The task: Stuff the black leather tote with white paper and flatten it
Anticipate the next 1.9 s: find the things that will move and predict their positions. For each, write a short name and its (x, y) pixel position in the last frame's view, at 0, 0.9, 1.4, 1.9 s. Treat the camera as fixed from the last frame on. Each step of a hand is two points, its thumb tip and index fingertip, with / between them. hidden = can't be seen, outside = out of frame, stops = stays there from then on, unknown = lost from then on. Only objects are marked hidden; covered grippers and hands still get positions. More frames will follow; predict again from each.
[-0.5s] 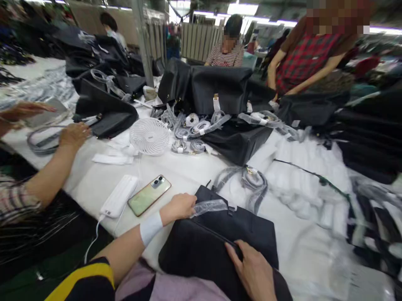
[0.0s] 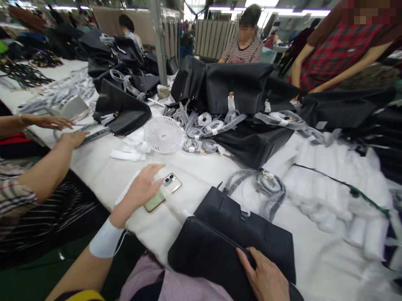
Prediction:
black leather tote: (232, 247) (237, 251) (239, 253) (234, 254)
long translucent paper strip: (173, 205) (168, 204) (169, 211) outside
left hand: (164, 180)/(166, 167) (185, 214)/(174, 216) (227, 251)/(225, 231) (229, 255)/(216, 238)
right hand: (242, 255)/(242, 247) (241, 252)/(247, 253) (240, 253)/(247, 258) (317, 292)/outside

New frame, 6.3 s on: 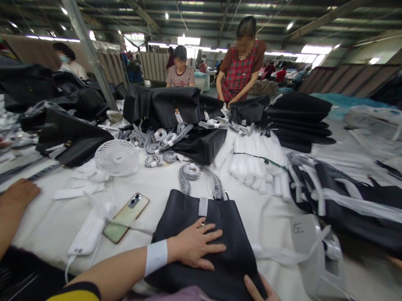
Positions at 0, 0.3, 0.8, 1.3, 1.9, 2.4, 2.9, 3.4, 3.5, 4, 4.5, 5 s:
black leather tote: (204, 242) (204, 240) (203, 232) (200, 236) (203, 230) (202, 235) (203, 233) (202, 235) (203, 230) (203, 226) (203, 223) (203, 235)
white padding sheet: hidden hidden hidden hidden hidden hidden hidden hidden hidden (228, 153) (233, 164) (274, 242)
coiled plastic-wrapped strap: (190, 171) (190, 171) (190, 171) (191, 167) (205, 172) (202, 169) stops
left hand: (216, 272)/(228, 248) (217, 265)/(226, 240) (213, 251)/(216, 247) (199, 176)/(197, 171) (204, 167)/(201, 167) (200, 164)/(198, 162) (205, 255)/(206, 224) (209, 254)/(207, 226) (212, 243)/(214, 219) unknown

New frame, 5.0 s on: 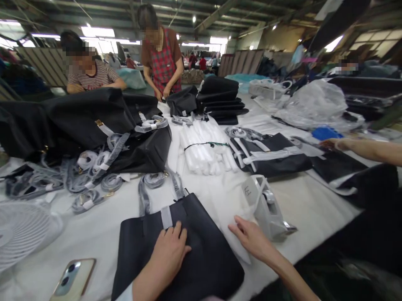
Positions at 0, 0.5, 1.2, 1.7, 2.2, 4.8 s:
black leather tote: (173, 255) (176, 247) (178, 241) (177, 242) (171, 257) hidden
white padding sheet: (229, 226) (232, 203) (208, 214) (203, 212) (210, 224) hidden
left hand: (184, 245)/(187, 229) (200, 228)/(200, 226) (202, 228)/(201, 226) (200, 224)/(198, 223) (207, 234)/(202, 218) unknown
right hand: (231, 222)/(237, 229) (234, 219)/(235, 226) (216, 235)/(224, 241) (208, 228)/(210, 235) (221, 238)/(223, 250) (181, 156)/(183, 159)

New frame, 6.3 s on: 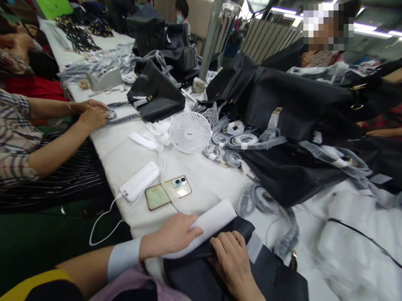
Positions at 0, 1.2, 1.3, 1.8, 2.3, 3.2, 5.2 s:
black leather tote: (242, 272) (241, 275) (241, 274) (240, 275) (239, 276) (246, 284) (236, 298)
white padding sheet: (204, 226) (203, 222) (203, 223) (201, 222) (203, 224) (193, 228) (207, 217)
left hand: (202, 228)/(194, 230) (181, 249)/(171, 244) (180, 249)/(174, 244) (177, 246)/(174, 250) (180, 244)/(185, 237) (195, 257)/(209, 249) (200, 231)/(200, 218)
right hand: (211, 246)/(211, 245) (192, 254)/(204, 223) (192, 253)/(204, 222) (193, 251)/(204, 221) (191, 253)/(205, 223) (197, 217)/(197, 213) outside

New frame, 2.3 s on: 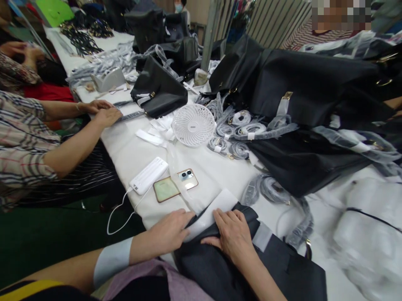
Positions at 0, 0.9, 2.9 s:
black leather tote: (248, 263) (255, 271) (246, 284)
white padding sheet: (210, 214) (201, 218) (215, 207)
left hand: (189, 233)/(193, 226) (203, 244)/(218, 238) (208, 221)/(207, 209)
right hand: (200, 242)/(212, 214) (205, 208)/(205, 204) outside

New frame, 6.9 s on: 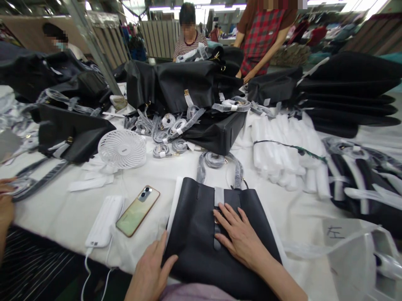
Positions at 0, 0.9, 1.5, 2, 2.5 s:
long translucent paper strip: (314, 253) (314, 253) (348, 264) (339, 255) (263, 248)
white padding sheet: (174, 205) (174, 213) stops
left hand: (173, 255)/(168, 230) (272, 279)/(287, 249) (275, 285)/(286, 255) (273, 284)/(285, 253) (262, 262)/(275, 248)
right hand: (218, 233)/(213, 212) (319, 265)/(319, 267) (338, 251)/(329, 248) (323, 238)/(322, 254) (228, 237)/(228, 242)

